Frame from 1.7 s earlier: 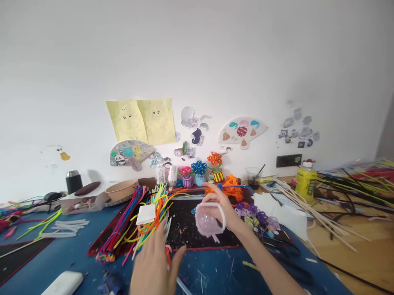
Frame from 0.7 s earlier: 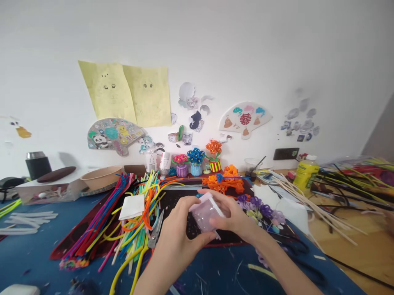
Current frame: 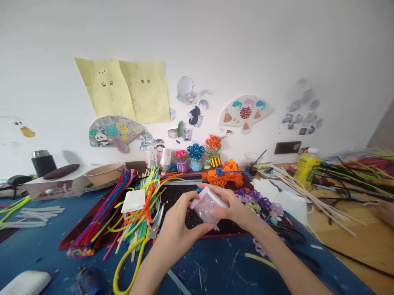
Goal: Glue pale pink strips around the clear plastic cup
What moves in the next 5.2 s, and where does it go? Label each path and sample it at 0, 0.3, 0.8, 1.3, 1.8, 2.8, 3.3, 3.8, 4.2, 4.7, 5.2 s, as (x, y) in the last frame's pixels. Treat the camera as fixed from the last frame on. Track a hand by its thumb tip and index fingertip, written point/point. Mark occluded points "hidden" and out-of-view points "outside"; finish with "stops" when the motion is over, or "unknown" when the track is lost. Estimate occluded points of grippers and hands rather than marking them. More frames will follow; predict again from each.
clear plastic cup with pale pink strips: (208, 206) (209, 207) (210, 205) (211, 206) (212, 206) (212, 199) (213, 198) (212, 197) (211, 195) (211, 193) (207, 194)
left hand: (208, 227)/(200, 202) (208, 226)/(201, 202) (210, 225)/(201, 201) (210, 226)/(200, 200) (210, 225)/(201, 199) (201, 216)/(205, 206) (202, 215)/(205, 208) (202, 215)/(204, 205) (202, 213)/(201, 198) (203, 211)/(200, 193) (200, 209)/(198, 191)
right hand: (209, 214)/(198, 188) (211, 215)/(199, 188) (212, 217)/(200, 186) (213, 218)/(201, 186) (213, 220)/(202, 186) (220, 221)/(211, 182) (220, 219)/(213, 182) (221, 219)/(212, 182) (220, 215)/(210, 180) (219, 206)/(207, 178) (215, 202)/(211, 174)

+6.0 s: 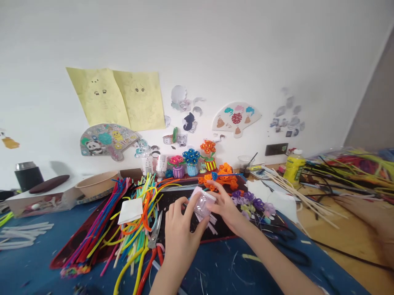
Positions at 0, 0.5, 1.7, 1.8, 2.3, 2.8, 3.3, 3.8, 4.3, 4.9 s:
clear plastic cup with pale pink strips: (203, 203) (204, 200) (206, 198) (206, 201) (206, 200) (205, 207) (205, 212) (206, 212) (197, 212) (198, 211)
left hand: (202, 216)/(199, 194) (196, 211)/(195, 198) (196, 212)/(201, 208) (194, 210)/(197, 200) (194, 208)/(195, 201) (208, 220)/(197, 191) (211, 227)/(201, 198) (208, 227)/(200, 199) (196, 222)/(196, 195) (199, 224)/(197, 194)
right hand: (206, 206)/(209, 183) (209, 199)/(211, 183) (211, 196)/(213, 184) (209, 199)/(210, 185) (212, 197)/(208, 185) (212, 205)/(201, 191) (214, 208)/(199, 195) (214, 209)/(199, 194) (211, 204)/(198, 189) (205, 213)/(197, 191)

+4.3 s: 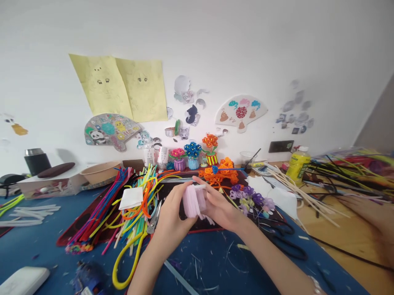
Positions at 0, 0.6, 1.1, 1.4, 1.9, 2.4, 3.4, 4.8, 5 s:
clear plastic cup with pale pink strips: (195, 201) (194, 202) (195, 201) (196, 199) (195, 199) (197, 200) (199, 203) (200, 198) (201, 192)
left hand: (193, 211)/(194, 185) (196, 213)/(195, 184) (197, 214)/(194, 186) (198, 212)/(193, 185) (195, 211)/(193, 186) (195, 210)/(193, 186) (197, 214)/(197, 188) (197, 210)/(193, 186) (200, 206)/(184, 182)
right hand: (208, 194)/(196, 180) (202, 202)/(196, 181) (210, 190)/(200, 179) (215, 180)/(214, 188) (200, 204)/(196, 182) (199, 212)/(196, 180) (205, 224)/(195, 187) (198, 212)/(199, 179) (198, 203)/(203, 180)

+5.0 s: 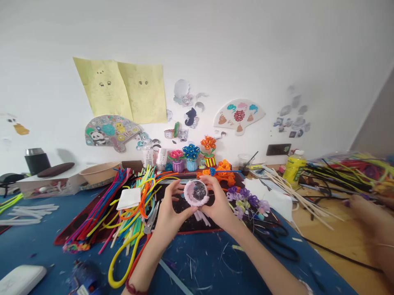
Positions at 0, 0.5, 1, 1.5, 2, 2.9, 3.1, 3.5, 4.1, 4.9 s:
clear plastic cup with pale pink strips: (196, 193) (182, 200) (179, 207) (180, 211) stops
short pale pink strip: hidden hidden hidden (200, 192) (188, 205) (189, 197) stops
left hand: (196, 207)/(181, 184) (185, 204)/(177, 191) (174, 218)/(173, 195) (171, 199)/(175, 192) (189, 198)/(188, 202) (183, 194)/(183, 193) (185, 197)/(184, 200) (186, 198)/(184, 199) (186, 196)/(185, 204) (182, 196)/(181, 197)
right hand: (195, 204)/(200, 182) (204, 204)/(204, 204) (208, 212)/(210, 215) (201, 198)/(203, 201) (188, 212)/(190, 216) (195, 200)/(194, 198) (193, 202)/(194, 197) (196, 200)/(193, 202) stops

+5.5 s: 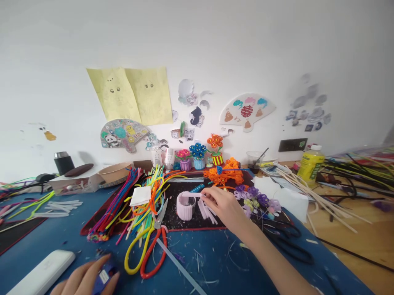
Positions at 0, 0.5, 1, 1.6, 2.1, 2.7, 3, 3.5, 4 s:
short pale pink strip: (193, 194) (195, 194) (189, 204) (178, 217) stops
blue hot glue gun: hidden hidden (105, 269) (143, 260) (151, 261) (153, 260) (146, 261) stops
right hand: (204, 197)/(202, 199) (205, 195)/(203, 197) (199, 204)/(198, 205) (189, 217)/(190, 219) (188, 220)/(189, 220) stops

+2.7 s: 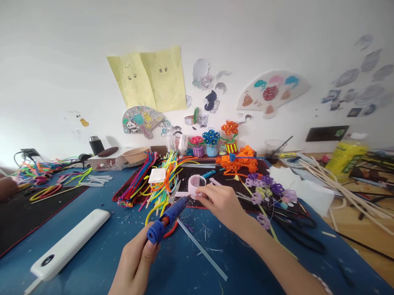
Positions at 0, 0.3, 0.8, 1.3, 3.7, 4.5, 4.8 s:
blue hot glue gun: (165, 221) (159, 221) (161, 222) (159, 222) (157, 222) (166, 219) (159, 221)
left hand: (157, 240)/(155, 264) (153, 239)/(151, 263) (153, 239)/(153, 265) (152, 237)/(155, 261) (148, 241)/(145, 266) (159, 236)/(158, 265) (152, 239)/(151, 263)

